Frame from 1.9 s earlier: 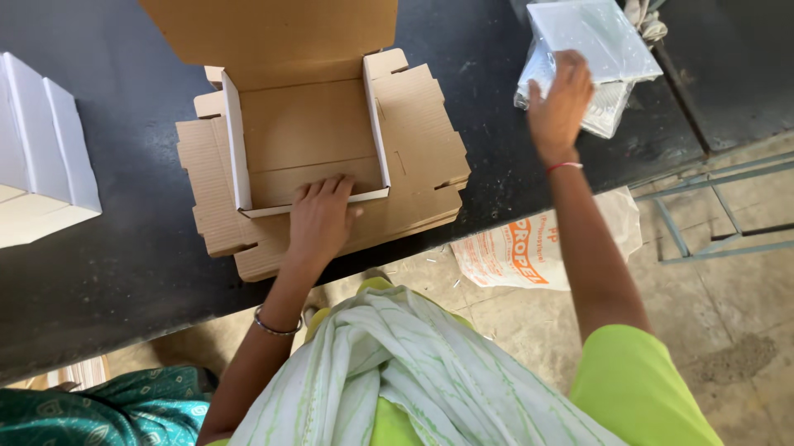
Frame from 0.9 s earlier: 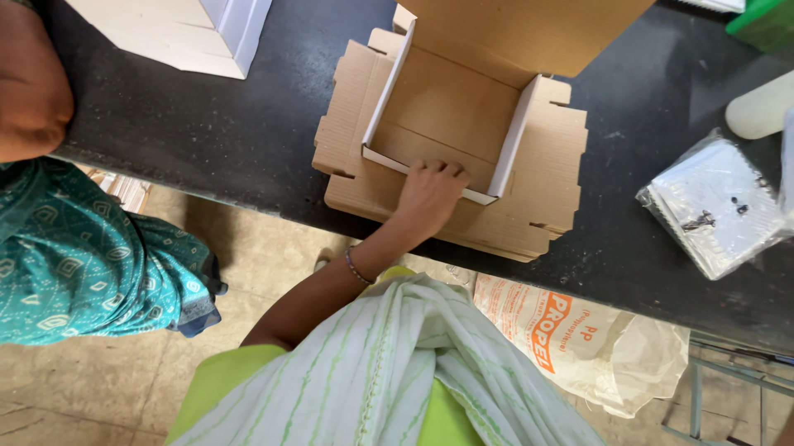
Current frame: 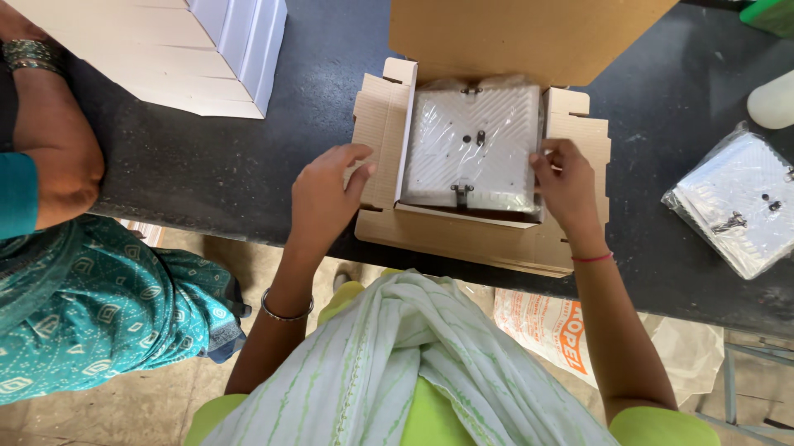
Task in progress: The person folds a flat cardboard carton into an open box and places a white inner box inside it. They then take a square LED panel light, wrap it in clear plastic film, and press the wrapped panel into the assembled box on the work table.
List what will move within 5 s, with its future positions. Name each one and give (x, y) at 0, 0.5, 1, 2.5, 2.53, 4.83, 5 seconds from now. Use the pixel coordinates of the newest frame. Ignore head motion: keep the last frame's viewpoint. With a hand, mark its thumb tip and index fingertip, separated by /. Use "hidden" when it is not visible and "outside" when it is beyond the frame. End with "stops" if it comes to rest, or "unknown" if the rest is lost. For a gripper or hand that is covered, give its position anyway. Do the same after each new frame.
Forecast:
white cardboard mailer box: (475, 130) (475, 130) (474, 124) (475, 141) (477, 144) (507, 71) (513, 66)
right hand: (536, 155)/(539, 151) (629, 57)/(671, 25) (597, 42)/(630, 11) (528, 222)/(550, 162) (534, 222)/(555, 160) (651, 35)/outside (630, 49)/(659, 18)

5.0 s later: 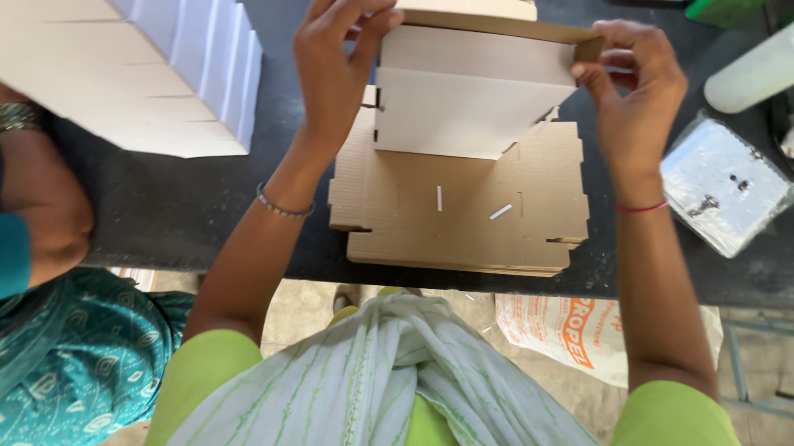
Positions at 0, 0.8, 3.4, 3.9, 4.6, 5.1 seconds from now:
white cardboard mailer box: (474, 87) (466, 84) (476, 131) (439, 198) (350, 81) (437, 82)
stack of flat cardboard blanks: (459, 204) (459, 204) (459, 204) (459, 204) (459, 204) (411, 192)
left hand: (396, 16)/(389, 10) (469, 10)/outside (469, 117)/(443, 85) (362, 237)/(345, 204) (312, 203)/(303, 188) (364, 117)/(340, 111)
right hand: (576, 62)/(596, 34) (583, 72)/(566, 77) (581, 218)/(530, 215) (518, 213)/(502, 210) (404, 71)/(404, 75) (507, 96)/(502, 92)

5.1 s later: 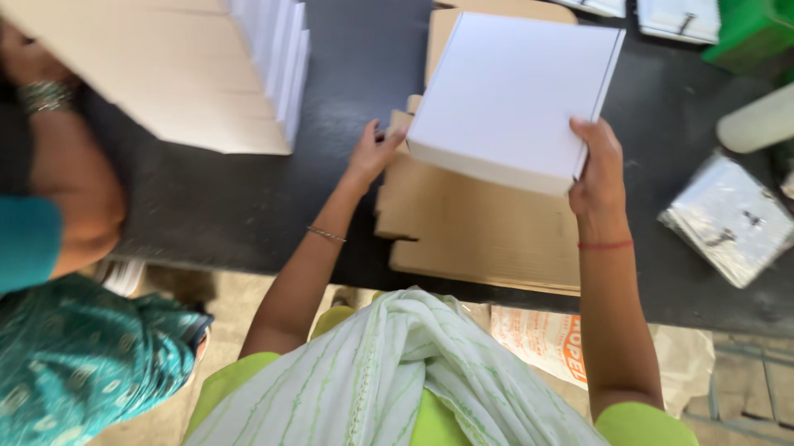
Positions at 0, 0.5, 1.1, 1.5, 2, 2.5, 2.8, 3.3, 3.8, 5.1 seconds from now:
white cardboard mailer box: (515, 99) (637, 135) (397, 72) (372, 99) (365, 98) (359, 98) (344, 88) (335, 90) (334, 99) (334, 99)
foldable cardboard mailer carton: (490, 204) (490, 204) (490, 204) (490, 204) (490, 204) (490, 204) (490, 204) (490, 204) (543, 198) (555, 188)
stack of flat cardboard blanks: (490, 217) (536, 212) (562, 195) stops
left hand: (408, 125)/(377, 115) (448, 150)/(427, 135) (398, 196)/(375, 181) (306, 211)/(283, 200) (287, 142)/(211, 133) (269, 129)/(175, 123) (255, 117)/(156, 109) (244, 115)/(145, 107) (346, 211)/(330, 190) (467, 213)/(448, 193)
right hand: (581, 120)/(571, 116) (713, 171)/(687, 155) (455, 62)/(439, 62) (404, 93)/(426, 84) (389, 120)/(418, 99) (396, 122)/(413, 91) (379, 110)/(401, 78) (367, 110)/(395, 76) (471, 231)/(473, 219) (711, 247)/(702, 227)

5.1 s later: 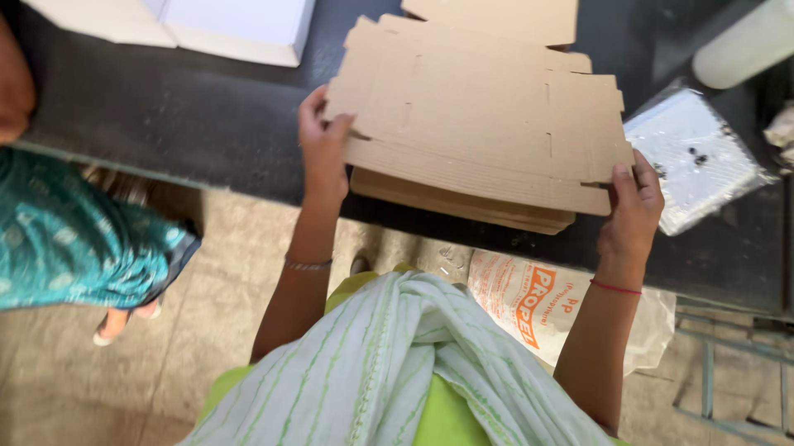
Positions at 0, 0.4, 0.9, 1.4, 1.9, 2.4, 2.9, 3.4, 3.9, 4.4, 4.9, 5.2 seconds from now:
foldable cardboard mailer carton: (478, 111) (469, 110) (466, 114) (462, 116) (461, 110) (473, 110) (462, 121) (470, 116) (462, 121) stops
left hand: (345, 116)/(328, 94) (370, 136)/(374, 131) (458, 192)/(442, 144) (455, 144)/(447, 103) (452, 69)/(410, 25) (422, 55)/(404, 30) (438, 91)/(432, 61) (447, 41)/(437, 48) outside/(430, 38) (328, 164)/(336, 159) (413, 213)/(425, 178) (407, 193)/(420, 157)
right hand: (623, 171)/(624, 152) (569, 178)/(572, 160) (459, 175)/(494, 144) (473, 137)/(494, 118) (498, 74)/(536, 72) (534, 81)/(559, 62) (488, 96)/(511, 76) (503, 47)/(504, 66) (569, 13)/(542, 68) (616, 206)/(577, 199) (466, 234)/(477, 219) (439, 225)/(440, 195)

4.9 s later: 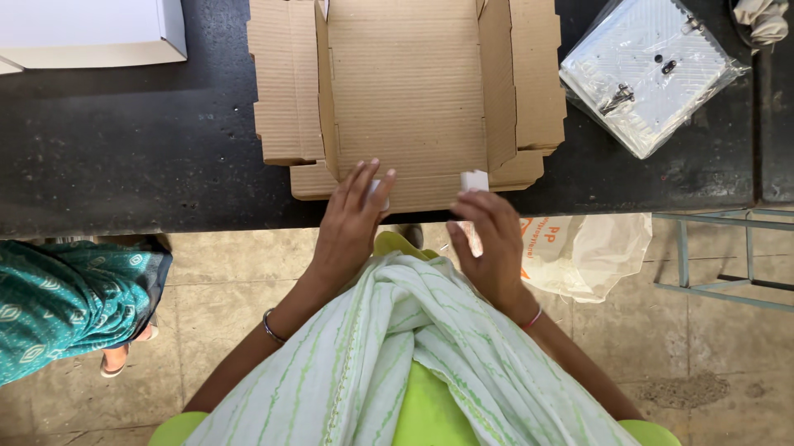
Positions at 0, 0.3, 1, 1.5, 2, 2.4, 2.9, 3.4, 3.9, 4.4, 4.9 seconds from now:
foldable cardboard mailer carton: (407, 93) (411, 94) (418, 67) (417, 76) (424, 76) (426, 78) (428, 83) (448, 39) (461, 40) (463, 42) (394, 69)
left hand: (385, 210)/(388, 172) (373, 193)/(376, 152) outside outside (331, 8)/outside (349, 24)/(328, 4) (349, 39)/outside (366, 111)/(333, 91) (442, 111)/(415, 102) (404, 110)/(403, 99) (385, 108)/(372, 90)
right hand: (447, 223)/(454, 205) (416, 217)/(409, 186) (444, 163)/(425, 156) (439, 162)/(424, 154) (435, 167)/(405, 148) (408, 171)/(375, 151) (396, 180)/(416, 169) (451, 134)/(444, 111) (447, 118)/(459, 112) (424, 127)/(437, 117) (527, 74)/(508, 45)

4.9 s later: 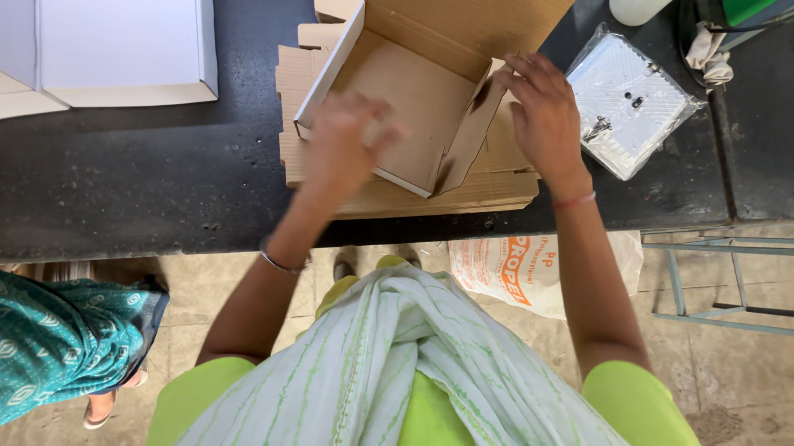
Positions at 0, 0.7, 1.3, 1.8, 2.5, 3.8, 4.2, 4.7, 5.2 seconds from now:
foldable cardboard mailer carton: (403, 102) (432, 91) (433, 93) (433, 87) (425, 87) (367, 45) (368, 53) (393, 112) (407, 110)
plastic-wrapped square LED panel: (627, 105) (627, 105) (627, 105) (627, 105) (627, 105) (627, 105) (627, 105) (594, 97) (596, 95)
left hand: (395, 135)/(384, 120) (410, 145)/(395, 152) (432, 176)/(421, 168) (421, 143)/(415, 117) (436, 156)/(425, 153) (395, 74)/(379, 85) (393, 95)/(377, 100) (476, 135)/(451, 76) (312, 131)/(307, 116)
right hand: (518, 104)/(501, 80) (506, 158)/(496, 140) (498, 158)/(483, 156) (494, 143)/(473, 114) (454, 157)/(462, 142) (431, 172)/(429, 162) (442, 216)/(441, 219) (548, 144)/(574, 111) (607, 124)/(625, 101)

